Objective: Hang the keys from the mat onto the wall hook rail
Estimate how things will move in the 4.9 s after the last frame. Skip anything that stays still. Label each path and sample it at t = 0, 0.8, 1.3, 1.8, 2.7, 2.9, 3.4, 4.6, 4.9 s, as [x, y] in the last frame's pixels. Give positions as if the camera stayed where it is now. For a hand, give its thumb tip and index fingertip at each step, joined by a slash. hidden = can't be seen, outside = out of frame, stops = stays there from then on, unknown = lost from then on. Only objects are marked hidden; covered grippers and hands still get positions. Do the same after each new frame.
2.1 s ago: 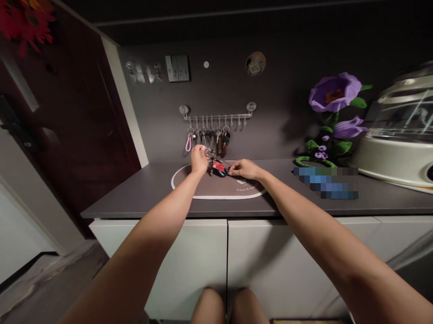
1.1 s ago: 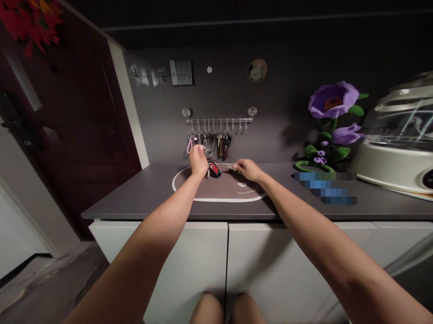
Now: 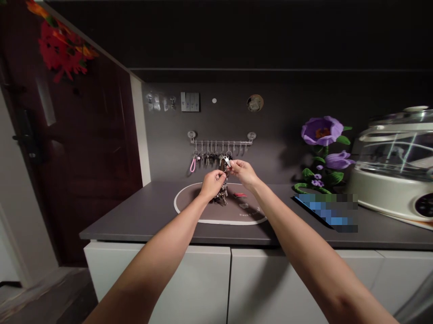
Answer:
key bunch with red tag and black fob: [221, 193] [219, 194] [220, 194] [218, 195] [217, 195] [217, 194] [215, 192] [230, 184] [234, 184]
silver keys on a ring: [227, 163] [224, 176] [226, 173] [234, 160] [234, 162] [231, 163] [231, 163] hidden hidden
left hand: [226, 174]/[226, 177] [223, 170]/[224, 170] [225, 170]/[225, 168] [220, 168]/[220, 171] [216, 166]/[216, 170] [214, 165]/[215, 169] [210, 163]/[211, 167] [215, 164]/[216, 169] [229, 177]/[225, 183]
right hand: [230, 160]/[228, 166] [228, 178]/[228, 178] [226, 172]/[227, 173] [236, 152]/[238, 154] [236, 158]/[236, 157] [236, 160]/[237, 158] [219, 185]/[222, 187] [233, 169]/[233, 172] [237, 166]/[237, 169]

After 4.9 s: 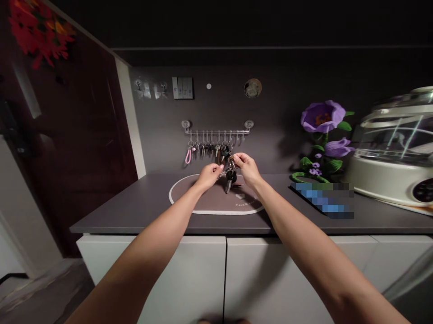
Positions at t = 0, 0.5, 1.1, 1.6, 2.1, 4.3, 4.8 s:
key bunch with red tag and black fob: [230, 174] [225, 180] [222, 179] [222, 176] [234, 157] stops
left hand: [225, 166]/[221, 174] [225, 161]/[225, 166] [224, 162]/[223, 163] [222, 161]/[221, 159] [222, 164]/[222, 168] [222, 170]/[224, 172] [225, 178]/[227, 179]
right hand: [233, 155]/[233, 158] [226, 160]/[227, 162] [225, 162]/[225, 163] [226, 158]/[227, 163] [238, 141]/[239, 147] [241, 146]/[243, 144] [234, 180]/[235, 180]

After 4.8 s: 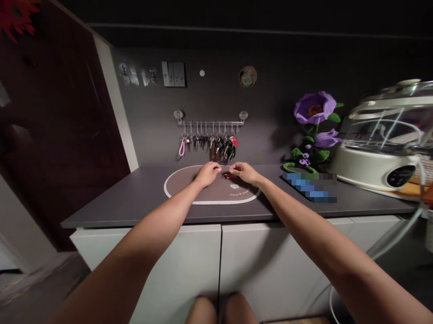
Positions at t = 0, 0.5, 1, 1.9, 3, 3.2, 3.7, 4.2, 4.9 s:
small red keychain: [228, 176] [226, 176] [225, 170] [243, 145] [242, 142] hidden hidden hidden hidden
left hand: [220, 169]/[222, 171] [221, 173]/[222, 174] [220, 170]/[221, 173] [220, 169]/[222, 172] [219, 169]/[220, 171] [218, 168]/[219, 166] [209, 178]/[193, 147] [202, 194]/[185, 159] [193, 137]/[187, 136]
right hand: [228, 171]/[230, 171] [227, 177]/[228, 178] [227, 169]/[229, 171] [242, 139]/[243, 141] [240, 139]/[241, 137] [243, 143]/[244, 142] [226, 173]/[239, 147] [225, 187]/[236, 156] [234, 136]/[239, 137]

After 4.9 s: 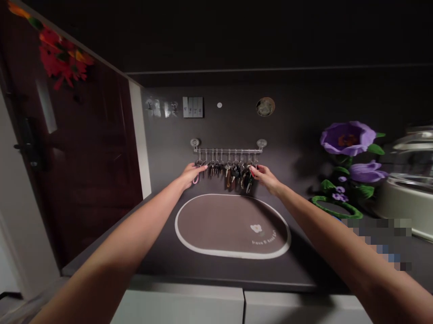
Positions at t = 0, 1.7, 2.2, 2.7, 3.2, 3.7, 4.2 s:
key bunch with red tag and black fob: [248, 177] [242, 159] [236, 161] [243, 206] [256, 218] [254, 221] [254, 221]
keychain with pink loop strap: [196, 176] [218, 155] [212, 159] [201, 199] [194, 208] [190, 223] hidden
keys with brown leather fob: [228, 177] [230, 160] [226, 165] [211, 213] [208, 219] stops
bunch of dark and silver keys: [216, 169] [225, 155] [221, 157] [224, 218] stops
left hand: [207, 166]/[201, 164] [214, 145]/[223, 147] [209, 147]/[216, 148] [205, 188]/[206, 193] [198, 201]/[198, 188] [193, 239]/[204, 212] [201, 186]/[194, 215]
right hand: [251, 167]/[255, 166] [252, 148]/[244, 149] [243, 149]/[236, 150] [236, 189]/[235, 195] [260, 202]/[255, 202] [257, 208]/[253, 206] [250, 188]/[257, 224]

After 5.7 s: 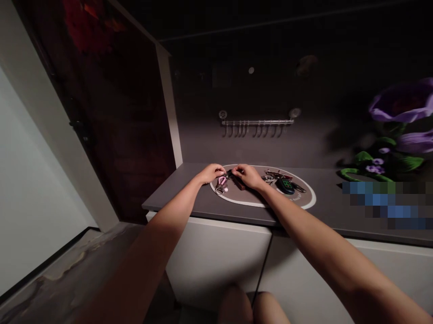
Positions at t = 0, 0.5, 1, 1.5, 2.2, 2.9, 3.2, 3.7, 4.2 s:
keychain with pink loop strap: [222, 183] [221, 184] [227, 178] [225, 165] [227, 164] [231, 168] [229, 166] [227, 146] [222, 140]
left hand: [224, 173]/[227, 174] [224, 178]/[227, 179] [224, 170]/[222, 170] [217, 158]/[215, 159] [219, 160]/[218, 160] [234, 162]/[233, 164] [231, 159]/[230, 160] [219, 159]/[221, 163] [219, 160]/[220, 164]
right hand: [234, 172]/[233, 174] [235, 173]/[233, 175] [234, 172]/[234, 174] [236, 168]/[234, 167] [240, 161]/[241, 162] [237, 160]/[237, 159] [234, 161]/[235, 163] [234, 135]/[233, 137] [228, 130]/[227, 132]

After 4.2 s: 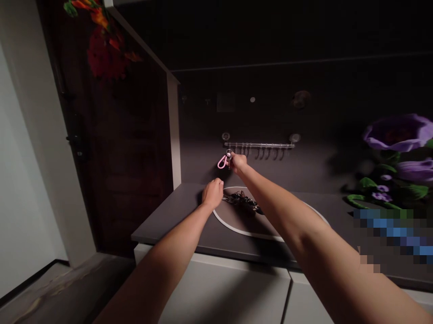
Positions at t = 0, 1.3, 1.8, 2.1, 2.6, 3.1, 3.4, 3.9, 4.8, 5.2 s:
left hand: [222, 182]/[222, 186] [224, 189]/[226, 191] [231, 203]/[232, 201] [228, 201]/[231, 202] [227, 196]/[228, 200] [229, 191]/[231, 194] [231, 190]/[233, 194] [228, 189]/[230, 192] [236, 192]/[236, 194] [235, 188]/[234, 190]
right hand: [230, 151]/[229, 153] [234, 176]/[234, 174] [241, 198]/[239, 199] [240, 200]/[238, 201] [240, 200]/[238, 201] [237, 200]/[236, 197] [235, 200]/[237, 196] [240, 194]/[238, 195] [239, 191]/[238, 191] [239, 192]/[240, 192]

